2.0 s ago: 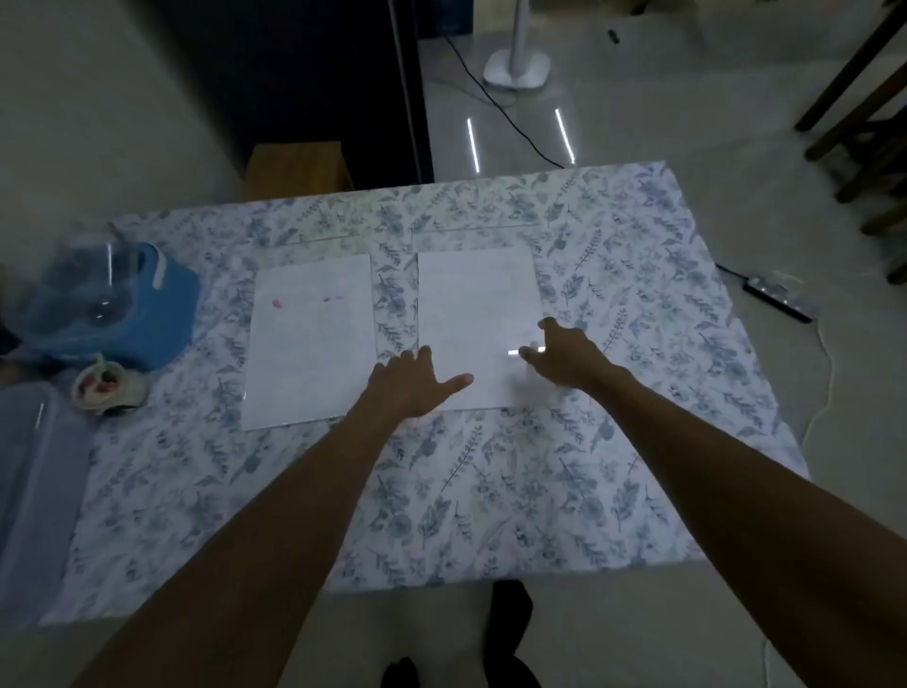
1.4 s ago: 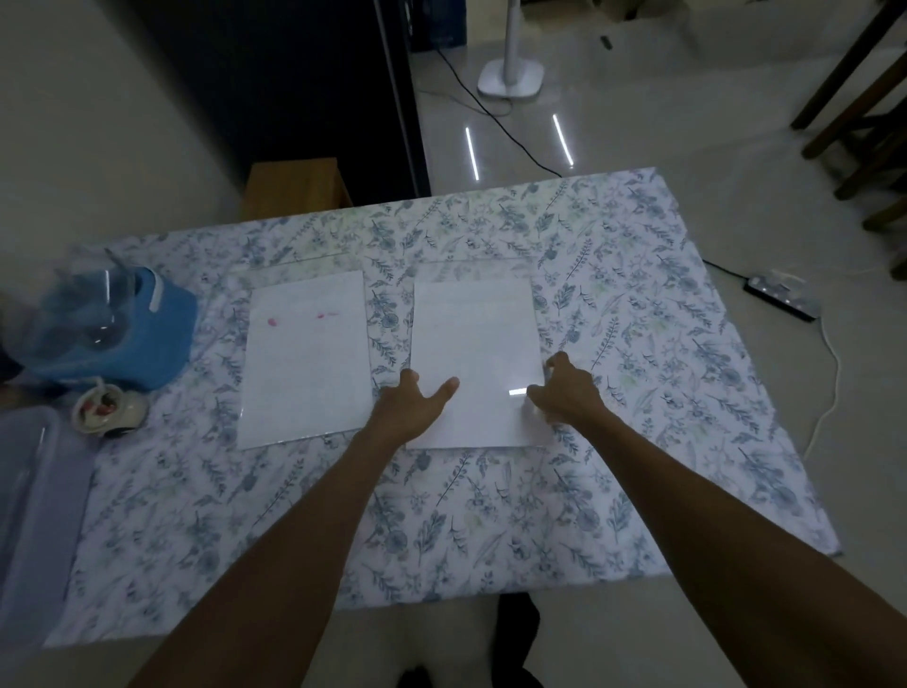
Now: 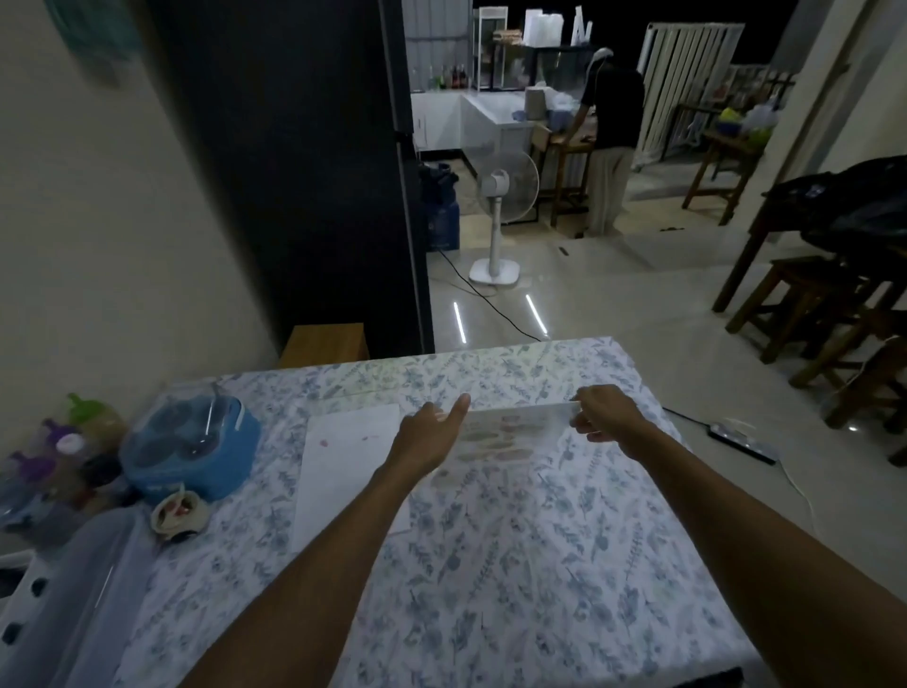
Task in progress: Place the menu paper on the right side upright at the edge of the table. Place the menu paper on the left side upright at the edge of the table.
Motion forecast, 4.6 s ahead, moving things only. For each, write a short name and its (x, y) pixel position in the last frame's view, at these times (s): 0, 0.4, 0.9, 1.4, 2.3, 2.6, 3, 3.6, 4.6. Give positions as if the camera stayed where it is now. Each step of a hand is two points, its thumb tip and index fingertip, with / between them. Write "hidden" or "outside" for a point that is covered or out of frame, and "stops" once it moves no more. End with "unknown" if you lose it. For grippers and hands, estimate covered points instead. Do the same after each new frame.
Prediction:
Thai food menu in clear stand: (499, 441) (497, 408) (494, 401) stops
Chinese food menu in clear stand: (350, 472) (350, 472) (350, 472) (350, 472) (350, 472) (350, 472) (350, 472) (348, 469) (323, 503)
left hand: (468, 391)/(443, 411) (463, 339)/(446, 375) (467, 351)/(460, 346) (462, 362)/(456, 333) (454, 369)/(436, 320) (392, 401)/(366, 353) (333, 475)/(309, 436) (326, 512)/(304, 498) (258, 511)/(251, 507)
right hand: (583, 400)/(577, 411) (562, 338)/(558, 362) (510, 351)/(524, 340) (503, 351)/(518, 329) (472, 359)/(485, 322) (417, 393)/(427, 356) (366, 475)/(382, 442) (372, 504)/(398, 491) (354, 503)/(383, 497)

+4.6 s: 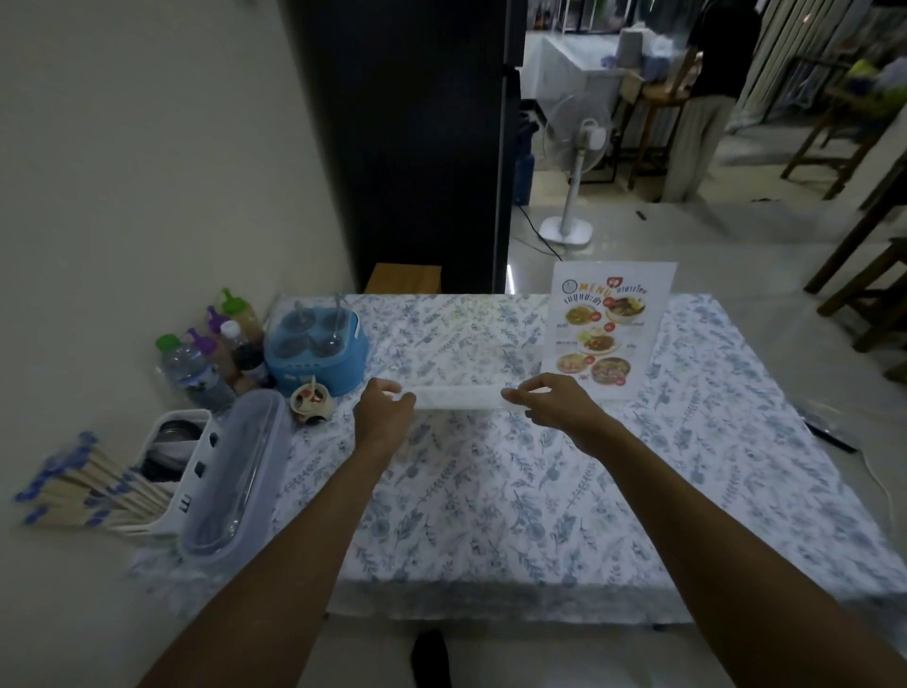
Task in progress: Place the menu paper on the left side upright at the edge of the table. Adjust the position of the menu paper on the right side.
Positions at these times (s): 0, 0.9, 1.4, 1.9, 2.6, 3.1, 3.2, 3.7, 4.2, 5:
Thai food menu in clear stand: (601, 335) (601, 335) (601, 335) (601, 335) (601, 335) (601, 335) (601, 335) (601, 335) (601, 335) (629, 299)
Chinese food menu in clear stand: (458, 397) (448, 323) (447, 319) (447, 332) stops
left hand: (408, 394)/(400, 390) (409, 254)/(405, 293) (410, 240)/(405, 280) (409, 255)/(396, 280) (429, 247)/(412, 243) (507, 294)/(484, 290) (531, 311)/(506, 305) (592, 358)/(555, 334) (569, 350)/(522, 327) (599, 317)/(583, 310)
right hand: (503, 392)/(518, 396) (494, 270)/(497, 281) (490, 261)/(493, 275) (488, 268)/(493, 279) (499, 302)/(517, 287) (554, 338)/(574, 314) (578, 354)/(598, 332) (667, 409)/(685, 389) (643, 378)/(665, 362) (667, 322)/(666, 314)

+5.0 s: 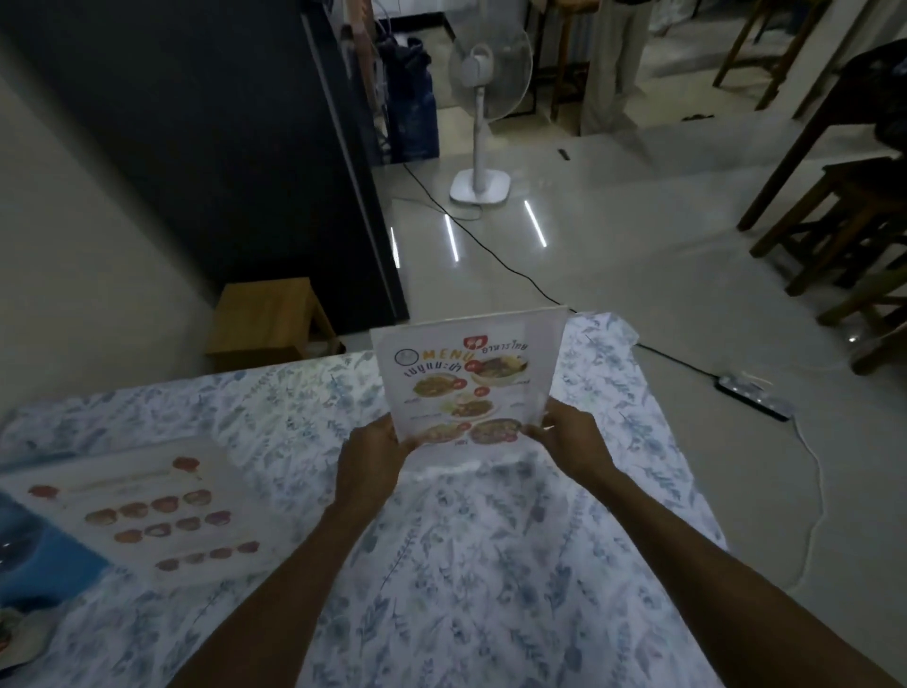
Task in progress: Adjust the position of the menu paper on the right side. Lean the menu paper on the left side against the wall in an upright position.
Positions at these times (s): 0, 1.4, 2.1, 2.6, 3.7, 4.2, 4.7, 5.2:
Thai food menu in clear stand: (469, 396) (558, 278) stops
Chinese food menu in clear stand: (167, 523) (167, 523) (167, 523) (167, 523) (167, 523) (189, 508) (190, 491) (95, 289)
left hand: (425, 435)/(407, 417) (527, 314)/(509, 311) (525, 313)/(505, 316) (512, 309)/(489, 304) (171, 650)/(161, 629) (166, 571)/(133, 575) (160, 529)/(144, 522) (55, 345)/(43, 317)
right hand: (524, 427)/(525, 407) (601, 313)/(612, 312) (609, 318)/(616, 311) (612, 327)/(626, 309) (294, 594)/(328, 545) (273, 547)/(285, 538) (272, 523)/(285, 529) (163, 357)/(190, 363)

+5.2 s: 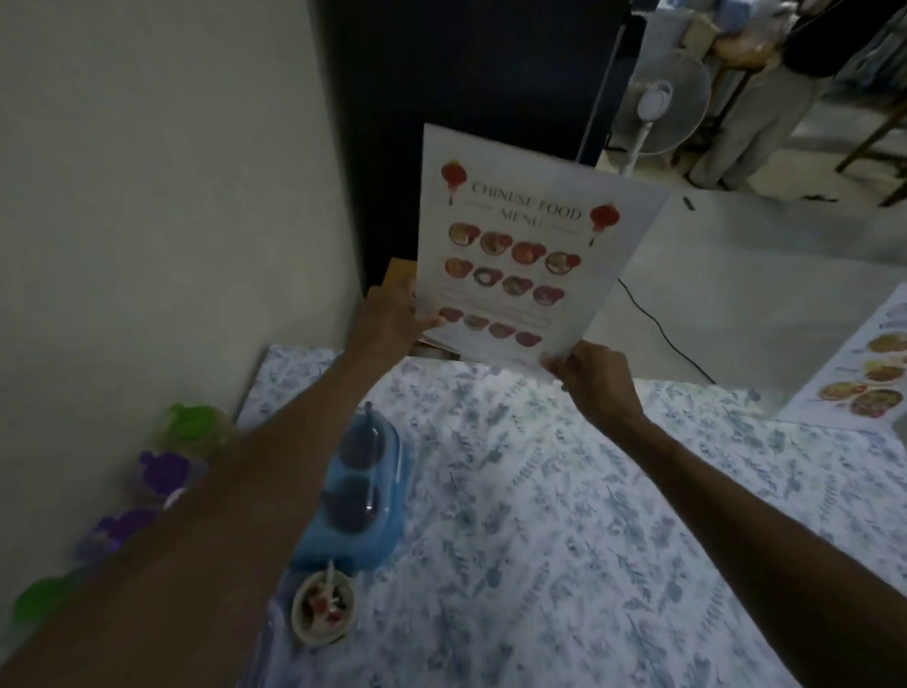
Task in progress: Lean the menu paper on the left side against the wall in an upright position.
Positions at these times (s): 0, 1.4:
Chinese food menu in clear stand: (507, 270) (298, 300)
left hand: (454, 317)/(426, 282) (274, 354)/(252, 362)
right hand: (550, 356)/(557, 366) (347, 366)/(355, 358)

